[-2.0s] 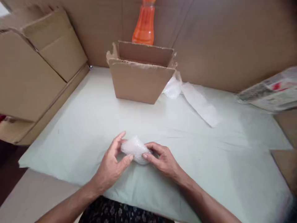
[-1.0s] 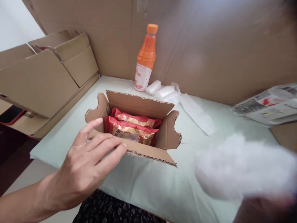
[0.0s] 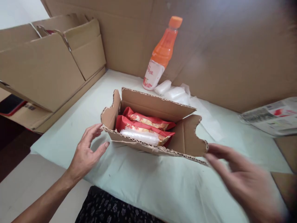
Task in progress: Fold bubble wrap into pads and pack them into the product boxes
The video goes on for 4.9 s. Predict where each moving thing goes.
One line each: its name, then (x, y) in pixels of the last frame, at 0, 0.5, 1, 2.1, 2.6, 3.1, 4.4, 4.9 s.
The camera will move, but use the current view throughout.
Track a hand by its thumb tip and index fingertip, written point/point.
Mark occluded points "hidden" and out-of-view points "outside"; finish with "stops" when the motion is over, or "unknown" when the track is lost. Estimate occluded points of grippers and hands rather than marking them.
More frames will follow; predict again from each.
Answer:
cardboard box with red snack packets: (148, 129) (176, 120) (110, 78) (99, 63) stops
folded bubble wrap pad: (139, 136) (169, 129) hidden hidden hidden hidden hidden hidden
cardboard box with purple and white packs: (287, 189) (287, 189) (287, 189) (287, 189) outside outside (152, 105) (160, 107)
long bubble wrap strip: (209, 121) (209, 121) (209, 121) (209, 121) (209, 121) (209, 121) (209, 121) (216, 122)
left hand: (106, 141)/(102, 126) (141, 148)/(140, 128) (112, 111)/(101, 97) (126, 117)/(127, 111) (169, 179)/(177, 170) (154, 158)/(160, 150) (138, 125)/(129, 120) (140, 124)/(132, 120)
right hand: (205, 153)/(204, 148) (190, 141)/(189, 137) (119, 98)/(122, 86) (130, 135)/(129, 125) unknown

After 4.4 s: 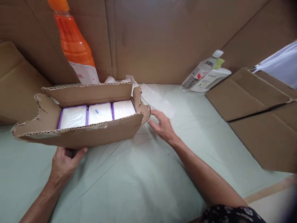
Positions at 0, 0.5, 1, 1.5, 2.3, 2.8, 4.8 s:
cardboard box with purple and white packs: (88, 118) (98, 117) (101, 115) (104, 99) (107, 99) stops
long bubble wrap strip: (158, 101) (161, 104) (123, 166) (126, 162) (126, 162) (119, 163) (102, 84)
left hand: (86, 145)/(74, 144) (88, 144)/(79, 142) (83, 146)/(76, 134) (89, 128)/(79, 112) (94, 166)/(97, 161) (83, 190)/(89, 175) (68, 77)/(72, 83)
right hand: (147, 120)/(144, 112) (175, 120)/(169, 118) (133, 176)/(128, 167) (134, 122)/(135, 112) (150, 150)/(146, 144) (154, 164)/(147, 160) (142, 81)/(139, 83)

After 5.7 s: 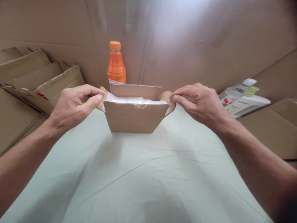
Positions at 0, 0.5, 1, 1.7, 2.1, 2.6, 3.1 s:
cardboard box with purple and white packs: (135, 110) (136, 108) (135, 108) (140, 124) (3, 153) (7, 135) (47, 134)
long bubble wrap strip: (134, 100) (138, 99) (134, 99) (136, 118) outside outside hidden
left hand: (105, 92)/(108, 94) (121, 104)/(119, 103) (114, 102)/(109, 87) (108, 155)/(101, 132) (12, 199)/outside (24, 171)/outside (87, 192)/(83, 168)
right hand: (172, 92)/(167, 97) (158, 95)/(159, 99) unknown

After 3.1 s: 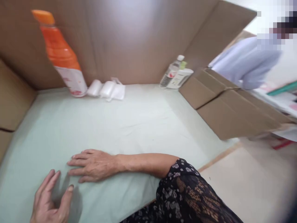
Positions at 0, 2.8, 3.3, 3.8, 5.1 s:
cardboard box with white carton: (234, 115) (133, 118) (91, 91) (90, 90) (86, 87)
rolled bubble wrap piece: (108, 89) (108, 89) (115, 77) (123, 64) (137, 112)
left hand: (74, 187)/(59, 170) (108, 142)/(102, 133) (85, 115)/(72, 107) (85, 115)/(74, 110) (76, 118)/(60, 109)
right hand: (78, 182)/(70, 172) (154, 124)/(146, 124) (123, 92)/(121, 91) (136, 71)/(132, 67) (130, 107)/(127, 101)

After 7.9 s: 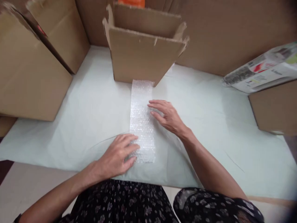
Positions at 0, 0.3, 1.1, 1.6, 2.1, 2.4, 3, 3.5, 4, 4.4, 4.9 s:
cardboard box with white carton: (144, 48) (144, 48) (144, 48) (144, 48) (144, 48) (144, 48) (144, 48) (144, 48) (144, 48) (149, 49) (137, 89)
rolled bubble wrap piece: (142, 121) (142, 118) (140, 118) (138, 121) (136, 124) (134, 126) (130, 135) (129, 130) (141, 144) (157, 136) (164, 120)
left hand: (133, 153)/(139, 147) (123, 152)/(136, 147) (127, 140)/(130, 129) (130, 142)/(133, 133) (128, 143)/(132, 133) (130, 147)/(134, 137) (123, 149)/(125, 135) (121, 140)/(113, 122) (137, 148)/(134, 121) (135, 54)/(149, 9) (134, 112)/(163, 97)
right hand: (151, 113)/(145, 107) (159, 158)/(147, 154) (146, 152)/(141, 148) (150, 146)/(147, 142) (147, 146)/(145, 139) (144, 148)/(140, 143) (138, 144)/(132, 138) (135, 139)/(132, 134) (142, 146)/(138, 134) (164, 128)/(162, 128) unknown

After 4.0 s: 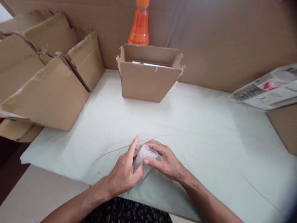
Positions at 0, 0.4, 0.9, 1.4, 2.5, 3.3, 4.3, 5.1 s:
cardboard box with white carton: (148, 74) (151, 75) (140, 107) (141, 119) (141, 117) (143, 121) (106, 75) (100, 63)
rolled bubble wrap piece: (144, 159) (160, 151) (165, 136) (175, 101) (110, 119) (110, 131) (97, 81) hidden
left hand: (140, 162)/(137, 135) (140, 80)/(150, 52) (135, 128)/(159, 117) (99, 145)/(101, 146) (101, 144)/(102, 143) (102, 150)/(92, 131) (112, 109)/(98, 93) (111, 98)/(104, 92)
right hand: (144, 160)/(141, 148) (166, 144)/(164, 144) unknown

